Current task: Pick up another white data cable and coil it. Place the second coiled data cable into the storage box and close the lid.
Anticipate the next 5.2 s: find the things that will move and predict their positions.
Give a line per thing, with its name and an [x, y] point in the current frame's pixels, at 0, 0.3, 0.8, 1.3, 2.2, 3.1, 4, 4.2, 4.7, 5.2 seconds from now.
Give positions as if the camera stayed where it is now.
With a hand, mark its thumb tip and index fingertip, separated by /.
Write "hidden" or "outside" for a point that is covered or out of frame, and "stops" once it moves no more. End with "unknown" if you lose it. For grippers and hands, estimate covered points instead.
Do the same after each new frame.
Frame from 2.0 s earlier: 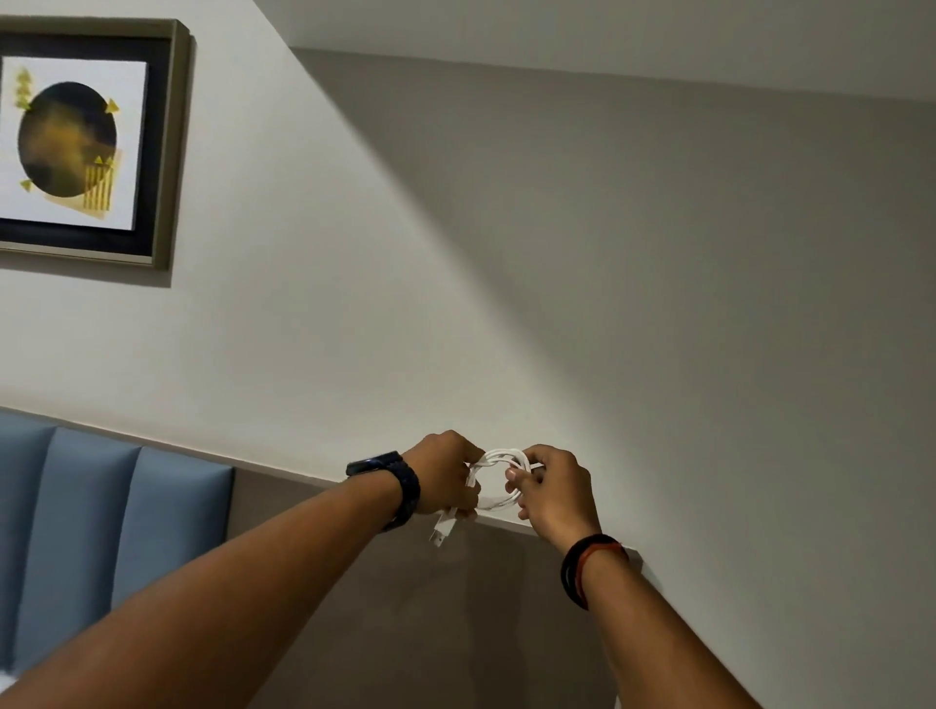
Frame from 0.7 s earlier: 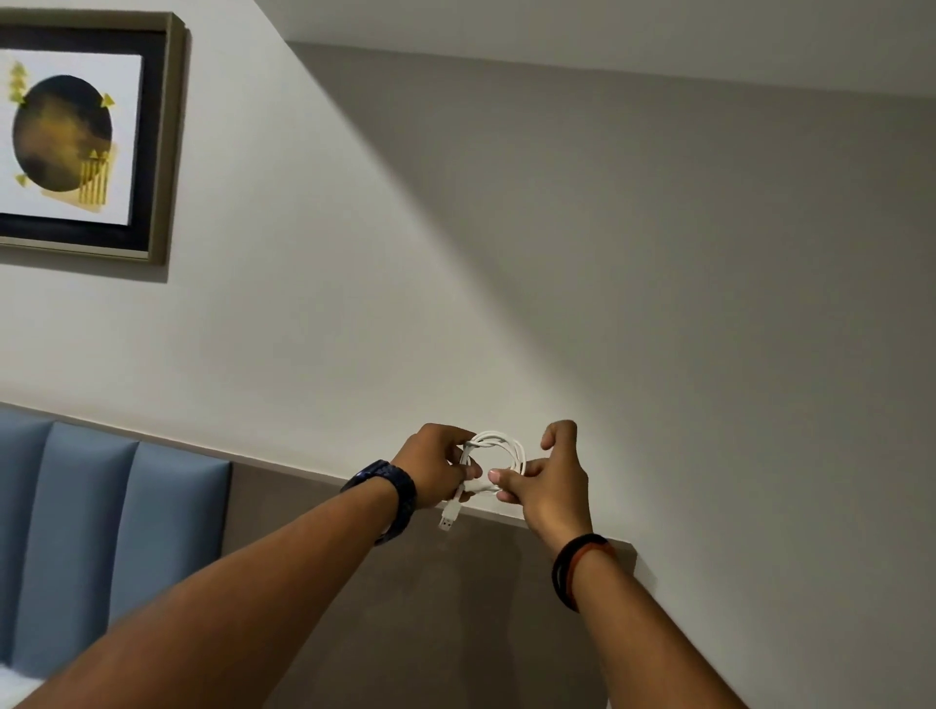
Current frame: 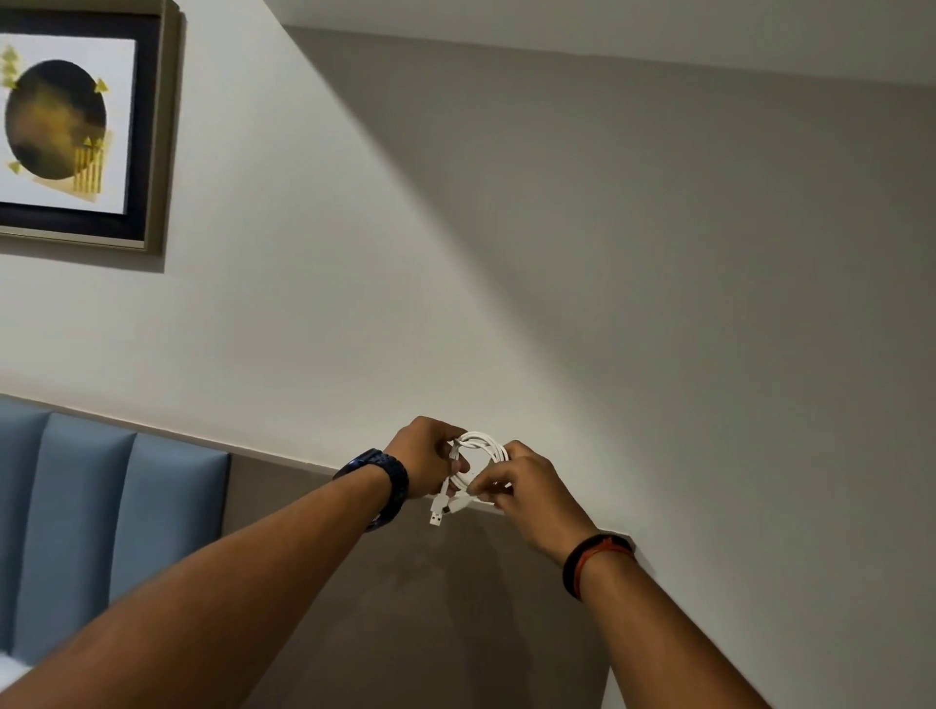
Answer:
coiled white data cable: [477, 463] [479, 453] [482, 450] [494, 457] [493, 476] [461, 500] [519, 586] [528, 605] outside outside
left hand: [459, 464]/[475, 449] [457, 455]/[473, 441] [454, 451]/[471, 425] [472, 452]/[491, 437] [462, 460]/[478, 435] [438, 501]/[445, 478] [491, 588]/[499, 570] [504, 604]/[506, 582] outside outside
right hand: [486, 486]/[467, 484] [476, 494]/[478, 491] [553, 455]/[540, 462] [502, 472]/[495, 462] [487, 488]/[490, 484] [518, 522]/[497, 512] [539, 580]/[556, 576] [547, 600]/[548, 594] outside outside

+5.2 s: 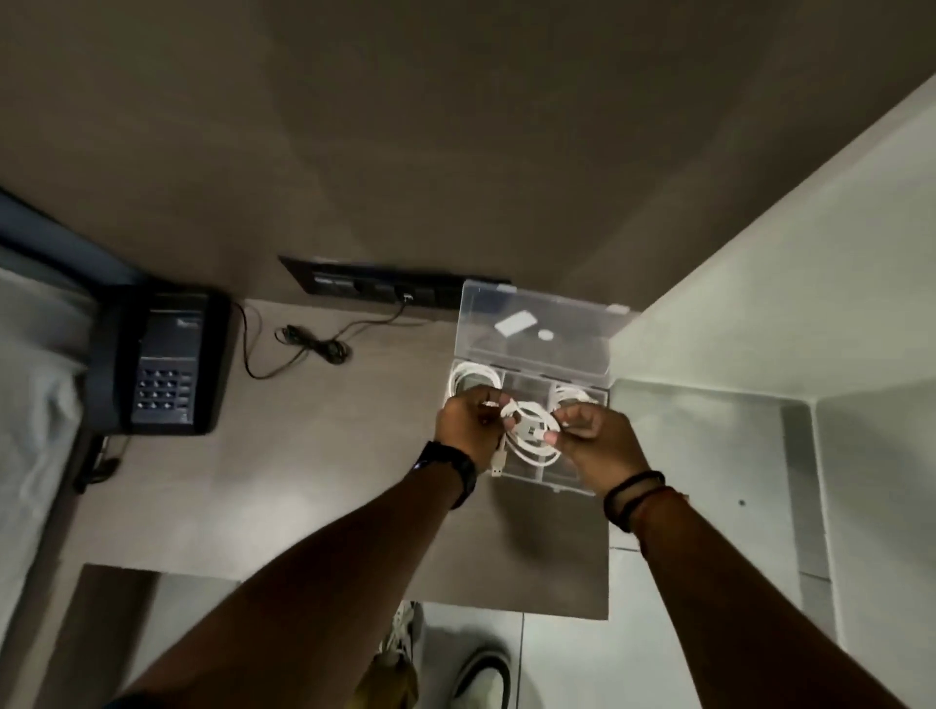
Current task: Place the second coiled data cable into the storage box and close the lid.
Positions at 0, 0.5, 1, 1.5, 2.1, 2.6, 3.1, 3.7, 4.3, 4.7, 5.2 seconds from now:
coiled white data cable: [529, 433] [526, 436] [514, 443] [509, 453] [508, 461] [509, 468] [510, 469] [498, 461] stops
clear plastic storage box with hinged lid: [529, 414] [529, 414] [529, 414] [529, 414] [529, 414] [529, 414] [529, 414] [529, 414] [500, 438] [501, 432] [503, 428]
left hand: [495, 429]/[508, 415] [507, 428]/[505, 414] [500, 441]/[496, 428] [494, 440]/[508, 422] [503, 440]/[506, 431] [508, 461]/[505, 453] [500, 470]/[508, 442] [492, 428]/[477, 403] [429, 324]/[440, 335] [465, 508]/[469, 442] [451, 485]/[463, 442]
right hand: [544, 439]/[550, 425] [541, 437]/[550, 434] [544, 440]/[535, 439] [538, 448]/[539, 447] [535, 450]/[541, 456] [533, 441]/[540, 443] [527, 450]/[533, 453] [536, 427]/[546, 418] [641, 324]/[614, 349] [531, 491]/[540, 452] [549, 497]/[547, 460]

